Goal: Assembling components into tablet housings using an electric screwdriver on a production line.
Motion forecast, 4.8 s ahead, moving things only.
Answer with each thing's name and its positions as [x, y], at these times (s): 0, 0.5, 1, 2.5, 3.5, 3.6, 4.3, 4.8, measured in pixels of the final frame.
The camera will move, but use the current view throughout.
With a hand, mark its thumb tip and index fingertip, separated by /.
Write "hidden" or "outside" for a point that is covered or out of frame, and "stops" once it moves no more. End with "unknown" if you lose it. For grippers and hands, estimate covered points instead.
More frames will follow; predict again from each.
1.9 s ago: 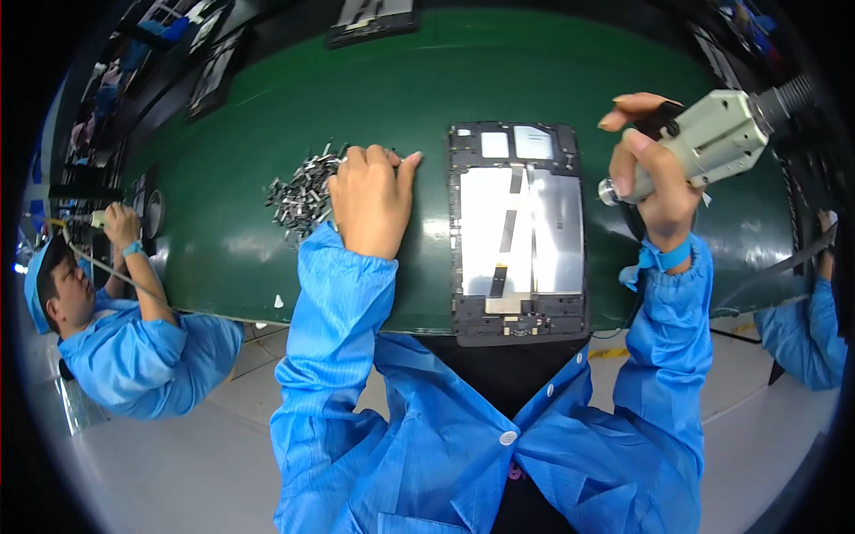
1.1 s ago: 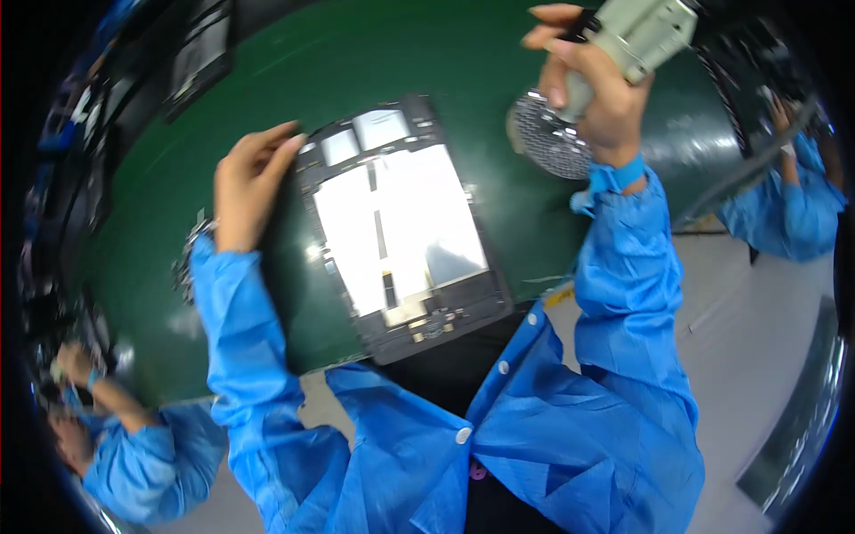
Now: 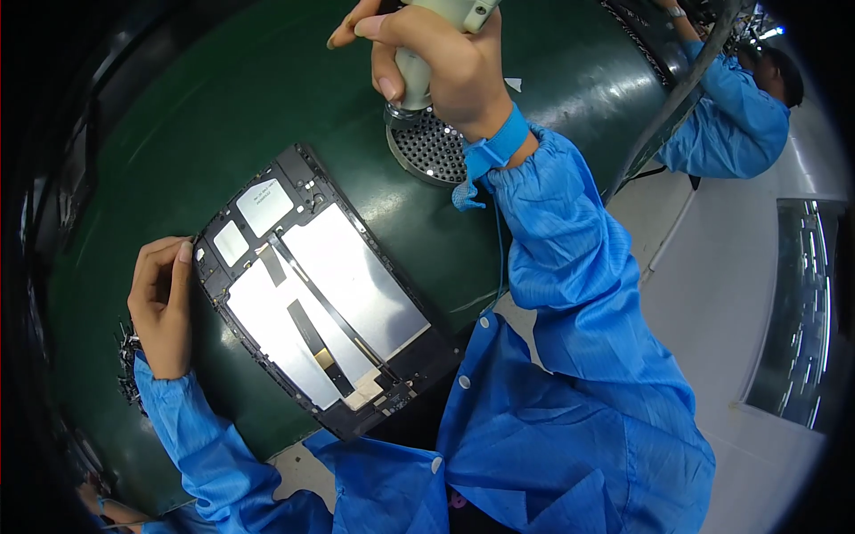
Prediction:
pale green electric screwdriver: [444, 21] [455, 11] [457, 3] [129, 223] [122, 287] [121, 287] [119, 283] [143, 248]
left hand: [184, 253]/[187, 251] [182, 254]/[188, 251] [183, 255]/[189, 244] [199, 247]/[200, 229] [215, 282]/[204, 275] [215, 283]/[203, 275] [198, 274]/[188, 261] [202, 246]/[202, 230]
right hand: [370, 15]/[355, 27] [380, 23]/[361, 27] [381, 26]/[363, 26] [81, 221]/[101, 231] [59, 269]/[66, 265] [59, 269]/[66, 265] [59, 265]/[71, 264] [89, 234]/[97, 233]

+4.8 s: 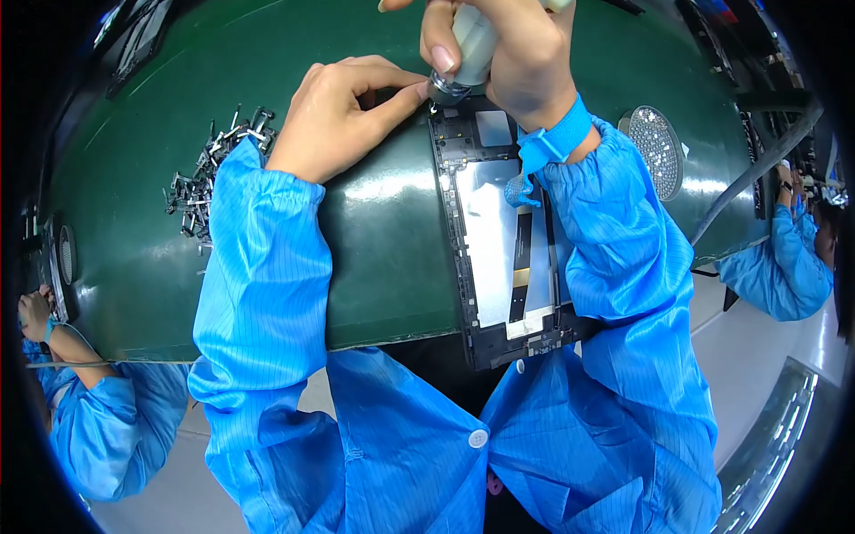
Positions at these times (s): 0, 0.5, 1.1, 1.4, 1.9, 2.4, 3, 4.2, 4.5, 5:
pale green electric screwdriver: [478, 33] [472, 46] [477, 45] [475, 46] [448, 50] [442, 54] outside outside outside outside
left hand: [419, 94]/[416, 83] [423, 101]/[415, 90] [427, 99]/[417, 88] [424, 99]/[418, 89] [418, 101]/[411, 91] [413, 99]/[409, 90] [399, 102]/[390, 96] stops
right hand: outside outside outside outside outside outside/[371, 1] outside/[353, 11] outside/[371, 16] outside [316, 8]/[340, 11]

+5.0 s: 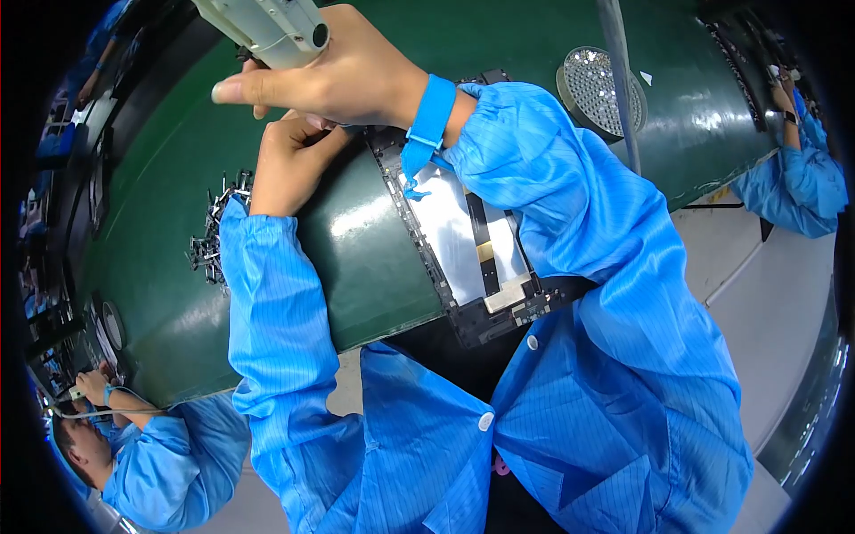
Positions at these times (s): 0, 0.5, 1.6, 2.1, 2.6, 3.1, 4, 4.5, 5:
pale green electric screwdriver: [270, 27] [283, 19] [260, 18] [283, 18] [277, 17] [276, 15] [377, 2] outside [733, 20]
left hand: [346, 135]/[341, 132] [337, 135]/[337, 131] [330, 136]/[321, 136] [324, 140]/[319, 128] [329, 139]/[324, 130] [326, 139]/[323, 131] [346, 136]/[338, 118] [396, 95]/[395, 87] [587, 76]/[610, 58]
right hand: [228, 105]/[255, 91] [254, 83]/[269, 82] [232, 100]/[266, 82] outside/[262, 77] outside/[288, 91] outside/[285, 95] outside/[295, 4] outside [694, 1]/[688, 28]

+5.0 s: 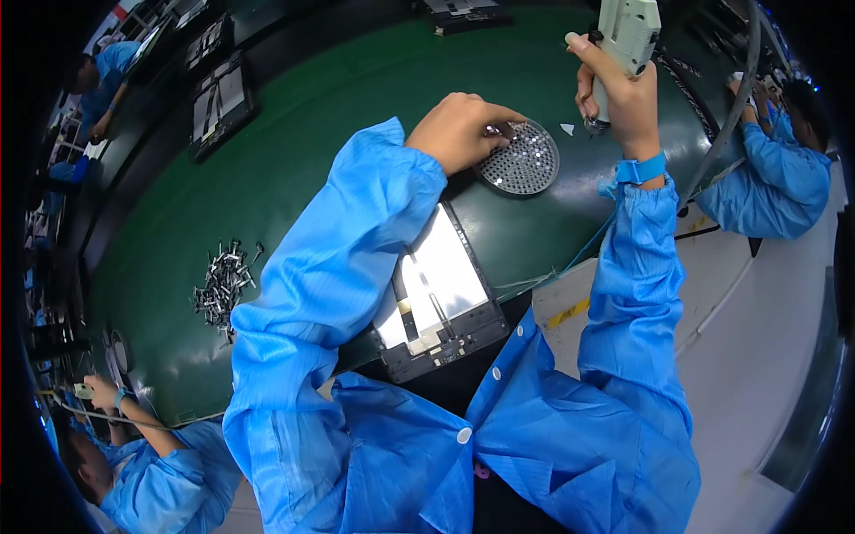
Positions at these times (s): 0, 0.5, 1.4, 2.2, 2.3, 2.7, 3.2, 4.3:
pale green electric screwdriver: [623, 43] [636, 45] [604, 43] [716, 113] [696, 94] [547, 56] [510, 97] [518, 125]
black tablet housing with silver panel: [222, 104] [222, 104] [242, 83] [619, 115] stops
left hand: [504, 140]/[525, 118] [304, 73]/[299, 62] [202, 98]/[211, 113] [620, 130]/[575, 111] [573, 89]/[537, 77] [292, 192]/[296, 183] [301, 206]/[304, 200] [293, 210]/[294, 204]
right hand: [575, 41]/[579, 70] [588, 46]/[584, 49] [549, 39]/[549, 46] [678, 97]/[672, 99] [649, 85]/[643, 77] [502, 36]/[499, 39] [489, 57]/[476, 68] [489, 90]/[480, 89]

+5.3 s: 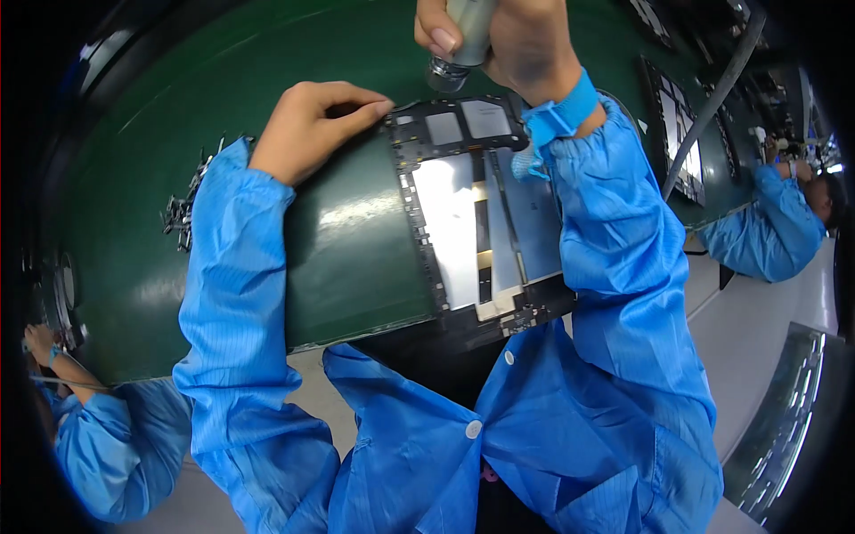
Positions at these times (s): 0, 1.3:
pale green electric screwdriver: [470, 24] [428, 67]
left hand: [382, 109]/[381, 101] [403, 103]/[398, 93]
right hand: outside outside/[370, 12]

